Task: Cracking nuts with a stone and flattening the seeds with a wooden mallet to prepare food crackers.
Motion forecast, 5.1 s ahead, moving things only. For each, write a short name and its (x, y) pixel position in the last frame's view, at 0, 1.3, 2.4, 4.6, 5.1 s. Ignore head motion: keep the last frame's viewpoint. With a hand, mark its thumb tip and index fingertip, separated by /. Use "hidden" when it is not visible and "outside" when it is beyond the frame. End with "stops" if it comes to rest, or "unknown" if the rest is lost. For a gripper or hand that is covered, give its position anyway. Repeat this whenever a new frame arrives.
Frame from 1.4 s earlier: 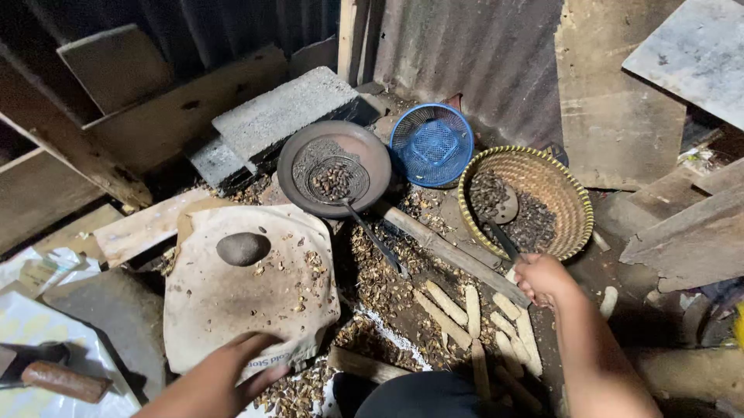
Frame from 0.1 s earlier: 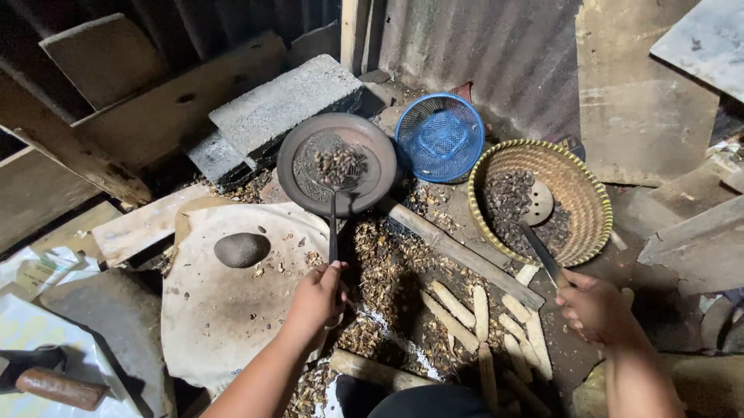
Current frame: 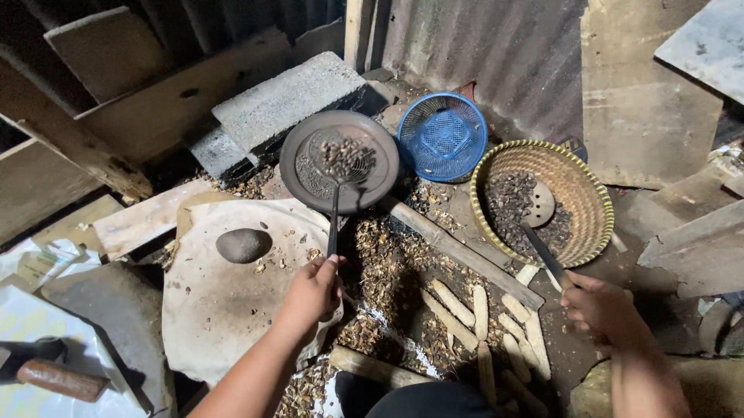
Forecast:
wire strainer with long handle: (338, 182) (289, 157) (288, 159) (348, 178) (348, 178)
perforated ladle with dark handle: (536, 210) (378, 148) (370, 153) (526, 188) (526, 188)
left hand: (334, 259)/(348, 264) (273, 251)/(290, 263) (269, 256)/(293, 263) (379, 328)/(402, 328) (346, 306)/(355, 294)
right hand: (568, 296)/(563, 280) (426, 228)/(415, 203) (421, 233)/(412, 208) (329, 160)/(355, 146) (353, 161)/(359, 155)

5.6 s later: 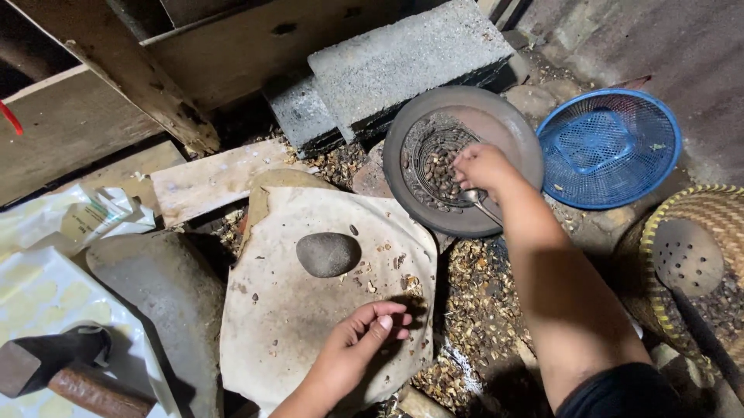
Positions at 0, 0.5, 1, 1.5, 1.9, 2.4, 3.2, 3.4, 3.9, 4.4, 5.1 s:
round grey stone: (328, 254) (328, 254) (325, 256) (389, 303) (364, 311) (360, 315) (348, 312) (321, 315) (340, 292) (318, 322) (335, 311)
handful of nuts: hidden hidden hidden hidden hidden (354, 311) (350, 313) (347, 310) (341, 305) (338, 310) (334, 318)
left hand: (388, 324)/(403, 311) (371, 254)/(401, 246) (328, 308)/(328, 302) (354, 308)/(349, 302) (344, 308)/(342, 295) (351, 302)/(342, 297) (342, 307)/(334, 298) (329, 314)/(321, 298) (321, 306)/(315, 297) (326, 312)/(318, 292) (330, 302)/(318, 298)
right hand: (457, 161)/(455, 168) (450, 194)/(441, 181) (331, 281)/(316, 241) (397, 313)/(398, 276) (368, 322)/(369, 284) (370, 319)/(366, 286) (362, 317)/(357, 285) (344, 323)/(334, 290) (349, 298)/(348, 268) (340, 325)/(326, 293) (349, 315)/(346, 281)

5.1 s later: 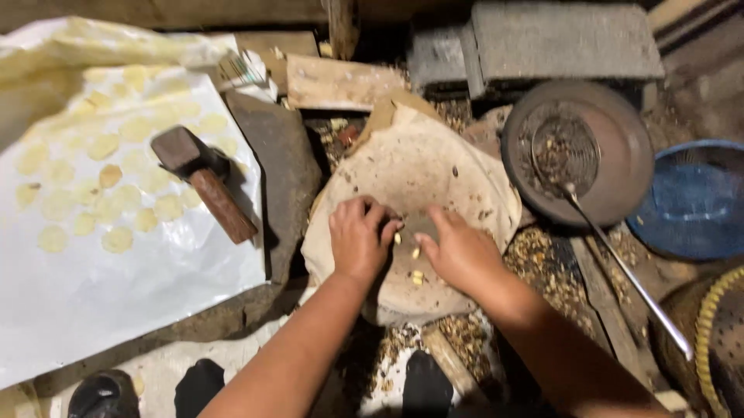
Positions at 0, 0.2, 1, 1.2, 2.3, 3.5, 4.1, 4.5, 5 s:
round grey stone: (423, 228) (403, 227) (427, 219) (407, 224) (410, 211) (436, 194) (450, 208) stops
left hand: (400, 226)/(390, 219) (385, 235)/(382, 214) (402, 232)/(390, 218) (382, 237)/(384, 214) (366, 231)/(376, 215) (376, 240)/(369, 208) (381, 234)/(366, 225) (364, 220)/(365, 222) (350, 216)/(354, 200)
right hand: (422, 240)/(425, 212) (410, 242)/(407, 211) (419, 234)/(425, 204) (409, 239)/(413, 207) (410, 224)/(417, 198) (438, 220)/(431, 184) (421, 250)/(418, 243) (434, 257)/(426, 251) (417, 257)/(411, 250)

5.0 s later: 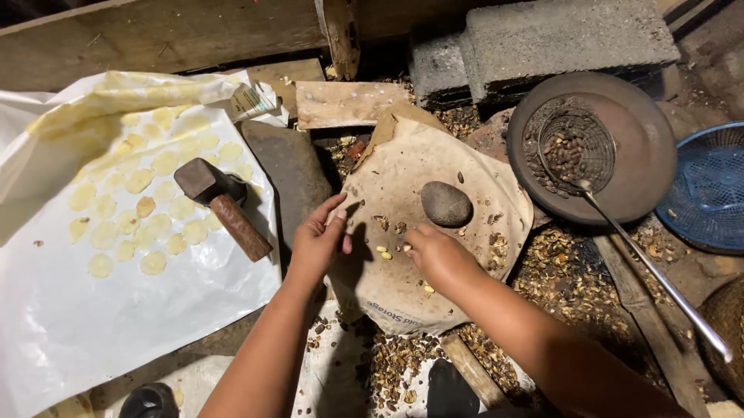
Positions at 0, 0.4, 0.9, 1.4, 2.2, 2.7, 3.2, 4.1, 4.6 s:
mallet with wooden handle: (220, 202) (220, 202) (220, 202) (220, 202) (220, 202) (220, 202) (228, 195) (290, 216) (292, 197)
handful of nuts: (395, 252) (427, 250) (415, 256) (371, 255) (366, 258) (350, 239) (105, 288) (162, 245) (188, 225)
left hand: (343, 217)/(347, 201) (389, 249)/(389, 244) (397, 240)/(415, 243) (360, 222)/(370, 242) (360, 235)/(370, 233) (360, 193)/(371, 220) (89, 258)/(105, 265) (227, 220)/(227, 210) (241, 221)/(245, 211)
right hand: (412, 253)/(407, 246) (438, 244)/(440, 240) (432, 250)/(422, 242) (447, 283)/(444, 280) (434, 292)/(416, 280) (431, 205)/(418, 194) (233, 221)/(254, 203) (292, 243)/(318, 234) (296, 228)/(320, 212)

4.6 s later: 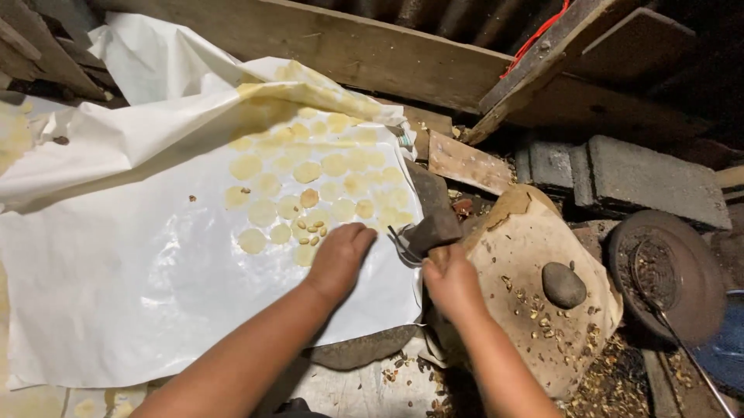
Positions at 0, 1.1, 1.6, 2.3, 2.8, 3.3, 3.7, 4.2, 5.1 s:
mallet with wooden handle: (432, 237) (426, 231) (414, 250) (412, 215) (419, 197) (400, 225) (406, 219) (397, 229) (368, 238)
left hand: (372, 242)/(376, 234) (335, 222)/(324, 217) (367, 240)/(365, 229) (331, 219)/(334, 208) (370, 235)/(370, 222) (318, 231)/(323, 222) (357, 241)/(351, 237) (313, 232)/(316, 222) (302, 249)/(300, 237)
right hand: (421, 264)/(439, 257) (411, 256)/(435, 252) (394, 276)/(420, 277) (405, 241)/(422, 237) (407, 232)/(424, 225) (395, 255)/(413, 250) (400, 252)/(419, 243) (393, 260)/(412, 253) (373, 269)/(390, 257)

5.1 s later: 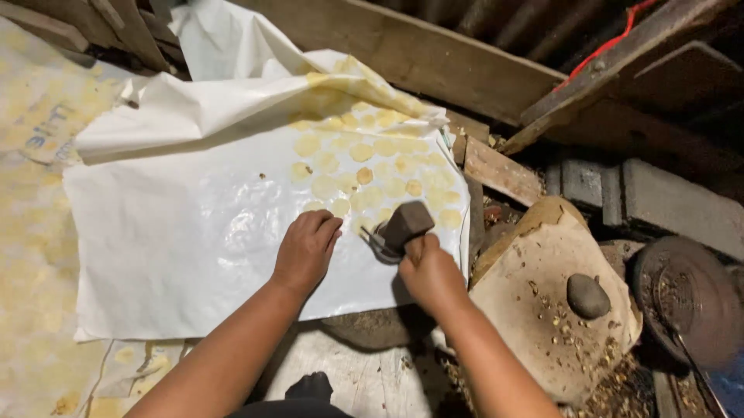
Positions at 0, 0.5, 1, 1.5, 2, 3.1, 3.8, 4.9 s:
mallet with wooden handle: (406, 230) (434, 215) (403, 227) (390, 231) (388, 221) (355, 211) (369, 256) (391, 243)
white plastic sheet with flattened crackers: (262, 197) (262, 197) (262, 197) (262, 197) (262, 197) (262, 197) (262, 197) (193, 221)
left hand: (340, 232)/(340, 221) (378, 245)/(366, 238) (335, 222)/(332, 222) (306, 234)/(306, 228) (325, 227)/(327, 219) (298, 207)/(282, 183) (148, 100)/(82, 78) unknown
right hand: (405, 261)/(421, 252) (414, 250)/(439, 241) (398, 264)/(417, 251) (393, 262)/(406, 253) (366, 252)/(391, 257) (362, 246)/(376, 234) (371, 285)/(387, 259) (393, 273)/(410, 253)

